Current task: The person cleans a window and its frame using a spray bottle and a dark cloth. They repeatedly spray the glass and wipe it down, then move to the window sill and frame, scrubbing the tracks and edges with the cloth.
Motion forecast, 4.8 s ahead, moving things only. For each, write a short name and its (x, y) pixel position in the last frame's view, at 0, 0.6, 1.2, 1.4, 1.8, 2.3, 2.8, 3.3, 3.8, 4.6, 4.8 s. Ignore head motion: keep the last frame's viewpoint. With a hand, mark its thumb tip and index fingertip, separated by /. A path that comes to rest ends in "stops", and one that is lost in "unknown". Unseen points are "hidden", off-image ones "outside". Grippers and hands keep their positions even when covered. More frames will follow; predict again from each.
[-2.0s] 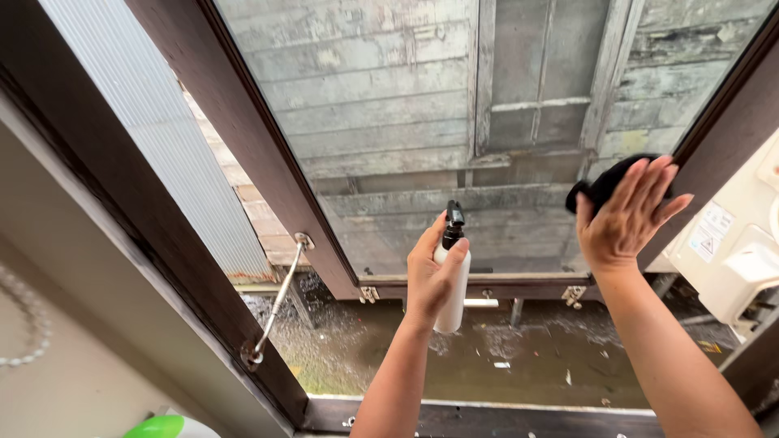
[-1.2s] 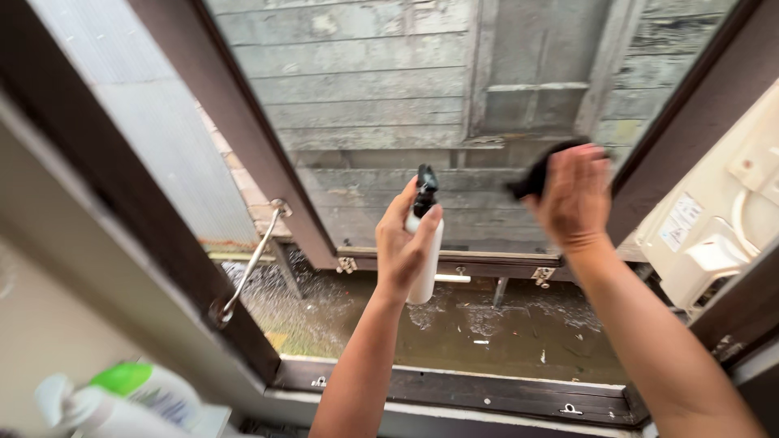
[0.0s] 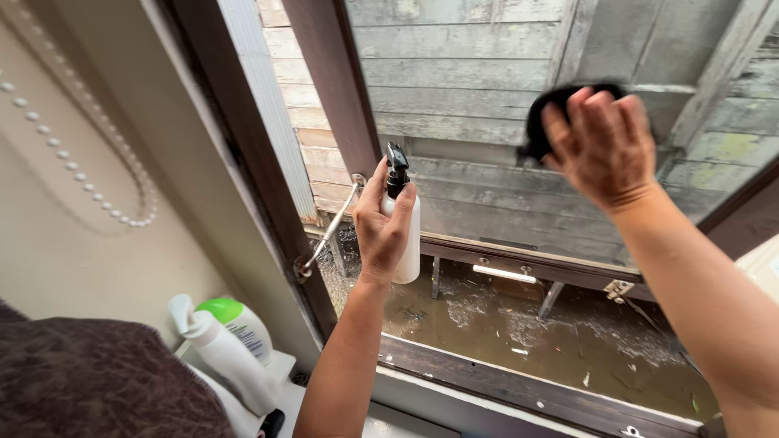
white spray bottle with black nozzle: (403, 221) (366, 225) (368, 222) (358, 222) (363, 216) (409, 166) (545, 161) (474, 144) (361, 134) (407, 154) (484, 148)
black cloth: (575, 122) (410, 128) (477, 162) (453, 140) (411, 166) (497, 68) (730, 29) outside outside (493, 74) (618, 60)
left hand: (411, 186)/(391, 158) (364, 186)/(344, 168) (371, 184)/(351, 165) (356, 184)/(336, 166) (362, 175)/(344, 156) (413, 119)/(387, 90) (575, 110)/(546, 71) (491, 95)/(469, 59) (359, 92)/(335, 65) (410, 106)/(389, 79) (499, 94)/(477, 60)
right hand: (544, 152)/(560, 108) (385, 159)/(373, 113) (461, 191)/(442, 151) (425, 173)/(420, 121) (403, 191)/(379, 155) (458, 104)/(463, 33) (643, 80)/outside (696, 14)/outside (434, 5)/outside (462, 107)/(453, 48) (574, 100)/(607, 24)

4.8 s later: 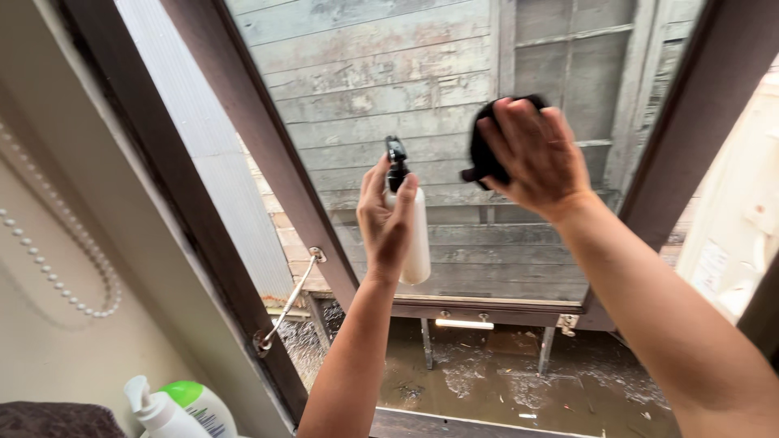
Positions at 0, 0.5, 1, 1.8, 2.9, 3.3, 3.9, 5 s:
white spray bottle with black nozzle: (408, 219) (426, 175) (343, 149) (359, 138) (259, 166) (246, 169) (243, 173) (417, 112)
black cloth: (509, 141) (624, 24) (426, 20) (600, 25) (320, 95) (307, 86) (293, 74) hidden
left hand: (410, 176)/(393, 151) (434, 132)/(418, 102) (337, 110)/(320, 84) (361, 97)/(346, 71) (247, 126)/(231, 105) (233, 131)/(219, 112) (233, 136)/(214, 114) (434, 67)/(410, 38)
right hand: (485, 172)/(493, 117) (569, 47)/outside (403, 44)/outside (587, 60)/(618, 8) (316, 141)/(281, 88) unknown

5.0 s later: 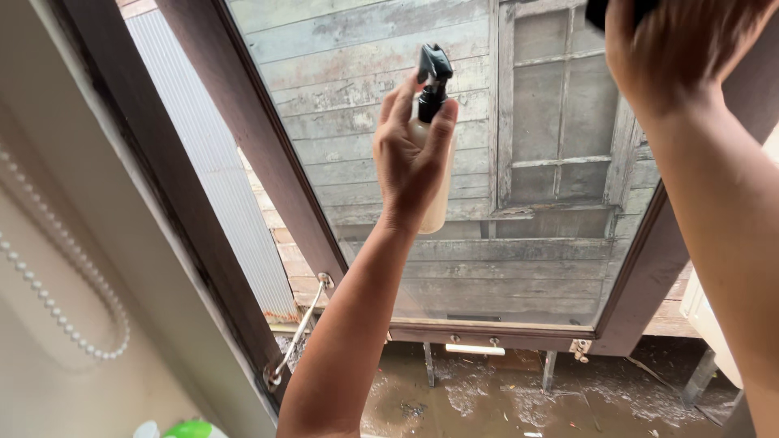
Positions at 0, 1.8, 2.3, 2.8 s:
white spray bottle with black nozzle: (432, 148) (299, 100) (209, 133) (219, 134)
left hand: (453, 103)/(424, 70) (293, 41)/(299, 35) (191, 75)/(154, 53) (205, 89)/(180, 63)

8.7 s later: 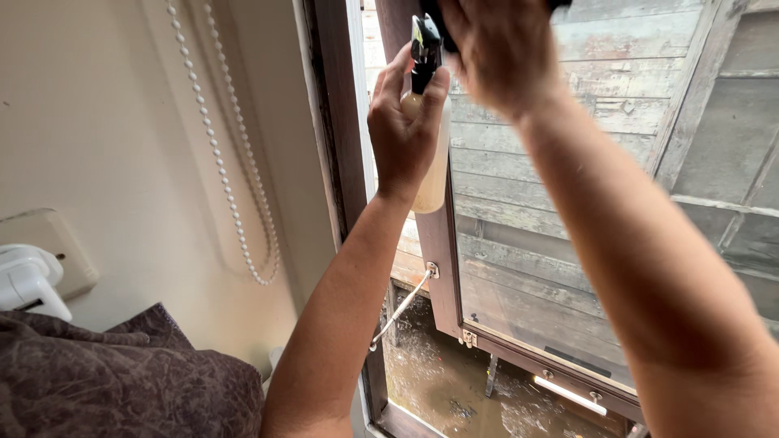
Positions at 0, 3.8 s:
white spray bottle with black nozzle: (427, 122) outside
left hand: (443, 73)/(415, 43) outside

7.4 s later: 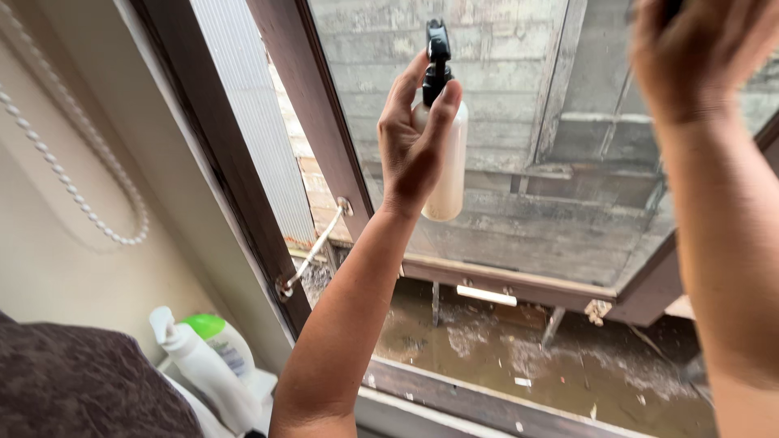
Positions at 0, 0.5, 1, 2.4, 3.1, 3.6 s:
white spray bottle with black nozzle: (442, 130) (468, 167) (445, 149) (487, 123) (516, 58) (451, 76)
black cloth: (669, 12) (647, 70) (632, 7) (578, 45) hidden hidden
left hand: (454, 93)/(434, 54) (481, 128)/(465, 100) (460, 114)/(445, 79) (506, 83)/(487, 49) outside (468, 22)/outside
right hand: outside (597, 117)/(644, 51) (588, 24)/outside (533, 92)/(568, 28) unknown

